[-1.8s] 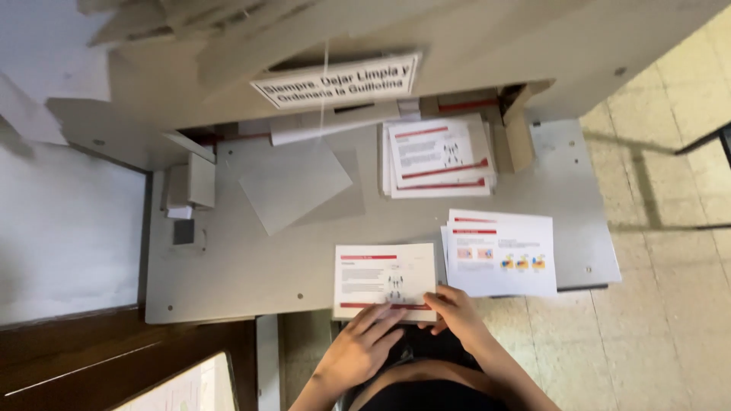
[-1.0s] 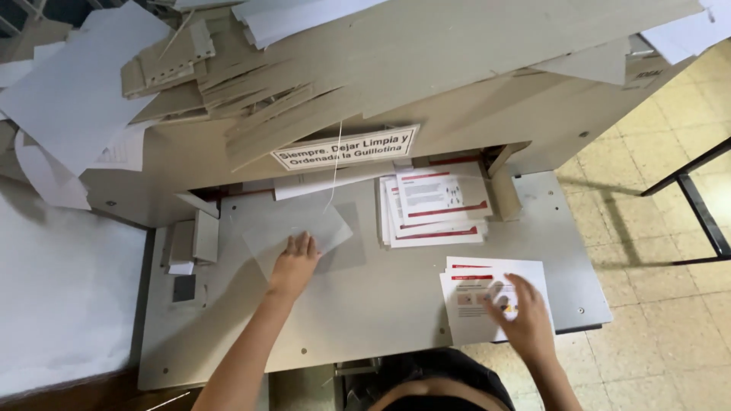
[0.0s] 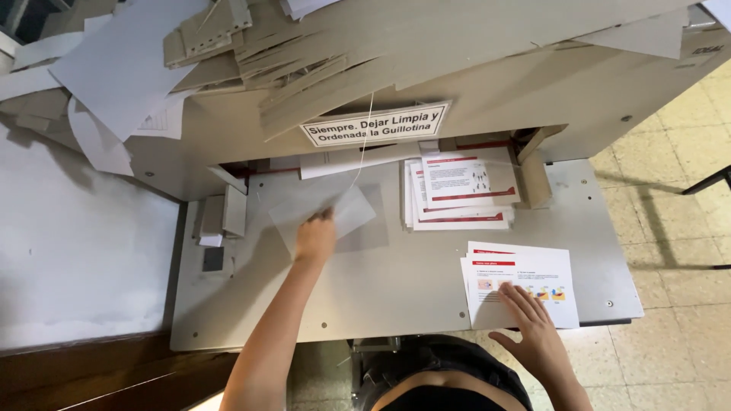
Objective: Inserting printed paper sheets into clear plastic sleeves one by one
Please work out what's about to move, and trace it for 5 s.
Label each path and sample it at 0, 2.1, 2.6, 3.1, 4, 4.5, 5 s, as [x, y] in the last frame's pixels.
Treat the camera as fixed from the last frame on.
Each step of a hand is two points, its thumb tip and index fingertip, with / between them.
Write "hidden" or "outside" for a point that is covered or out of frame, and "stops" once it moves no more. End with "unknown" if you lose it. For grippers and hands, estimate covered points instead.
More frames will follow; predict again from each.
clear plastic sleeve: [323, 219] [404, 290] [405, 288] [405, 297] [408, 298] [358, 291] [325, 299]
left hand: [323, 228]/[328, 211] [456, 335]/[437, 310] [459, 341]/[436, 310] [437, 342]/[441, 308] [406, 308]/[411, 305] [361, 316]/[361, 317] [344, 333]/[339, 340]

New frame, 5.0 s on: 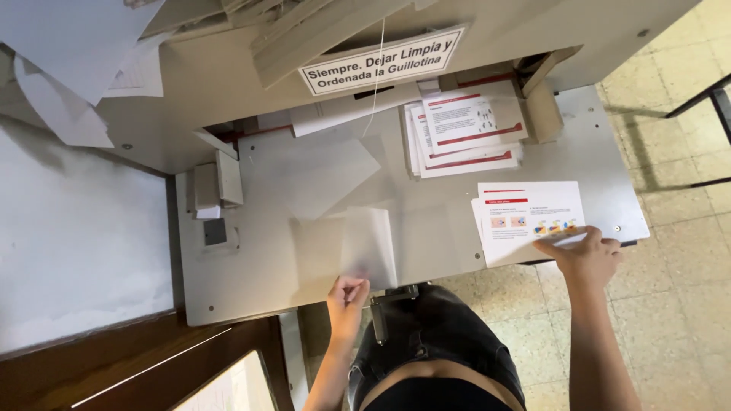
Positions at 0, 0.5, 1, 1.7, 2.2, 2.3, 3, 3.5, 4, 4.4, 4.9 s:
clear plastic sleeve: [348, 251] [342, 252] [331, 269] [343, 261] stops
printed sheet with colorful diagrams: [532, 225] [536, 223] [439, 253] [406, 244] stops
left hand: [366, 282]/[362, 290] [364, 284]/[359, 293] [268, 315]/[262, 324] [363, 269]/[367, 274] [361, 269]/[364, 274] stops
right hand: [536, 247]/[590, 233] [578, 236]/[582, 237] [480, 265]/[479, 266] [446, 244]/[447, 246] [450, 244]/[458, 238] stops

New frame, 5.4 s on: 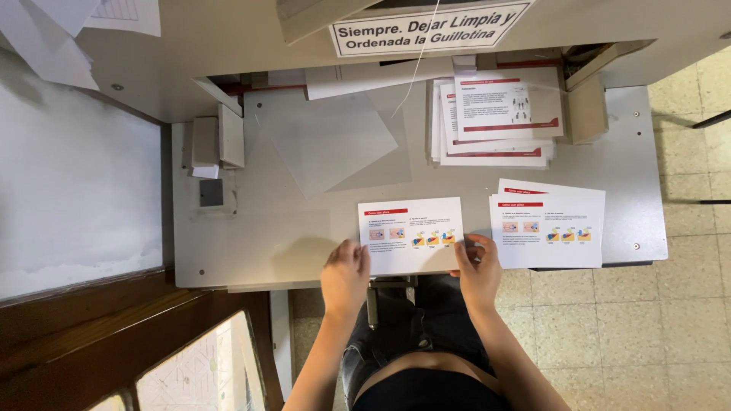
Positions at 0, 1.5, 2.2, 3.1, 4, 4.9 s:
left hand: [365, 249]/[360, 251] [400, 281]/[382, 222] [360, 295]/[360, 267] [368, 297]/[365, 267] stops
right hand: [460, 244]/[471, 238] [473, 267]/[473, 264] [469, 256]/[473, 254] [464, 256]/[465, 242] [464, 243]/[471, 228] [460, 238]/[470, 231]

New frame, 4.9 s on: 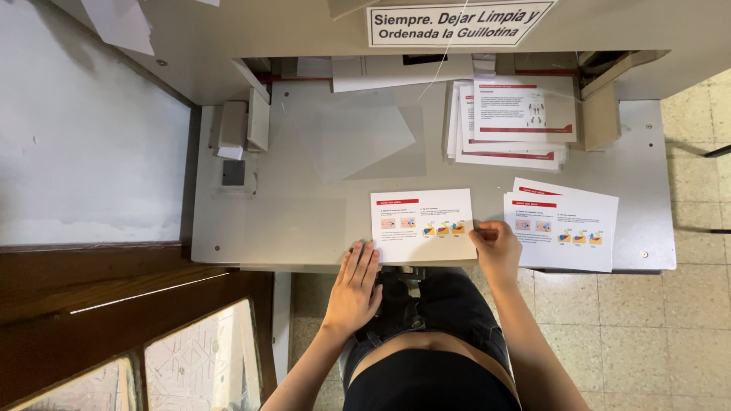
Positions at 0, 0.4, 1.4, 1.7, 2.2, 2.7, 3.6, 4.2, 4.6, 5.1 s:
left hand: [379, 284]/[378, 251] [379, 284]/[380, 251] [378, 282]/[381, 251] [378, 282]/[382, 252] [377, 281]/[384, 252] [373, 281]/[390, 258] stops

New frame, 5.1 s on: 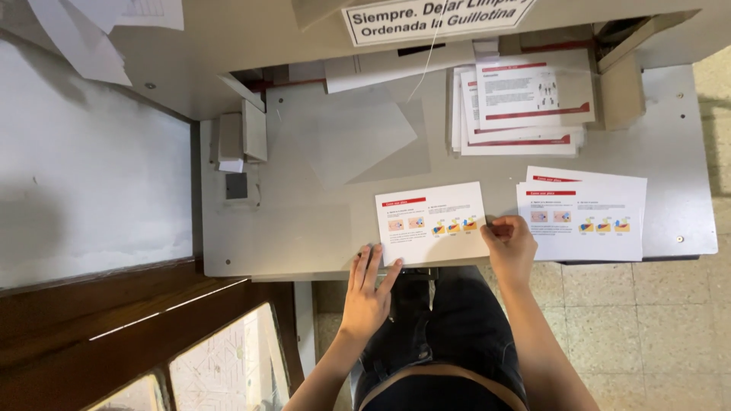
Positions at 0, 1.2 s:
left hand: [382, 281]/[400, 261] [357, 274]/[385, 261]

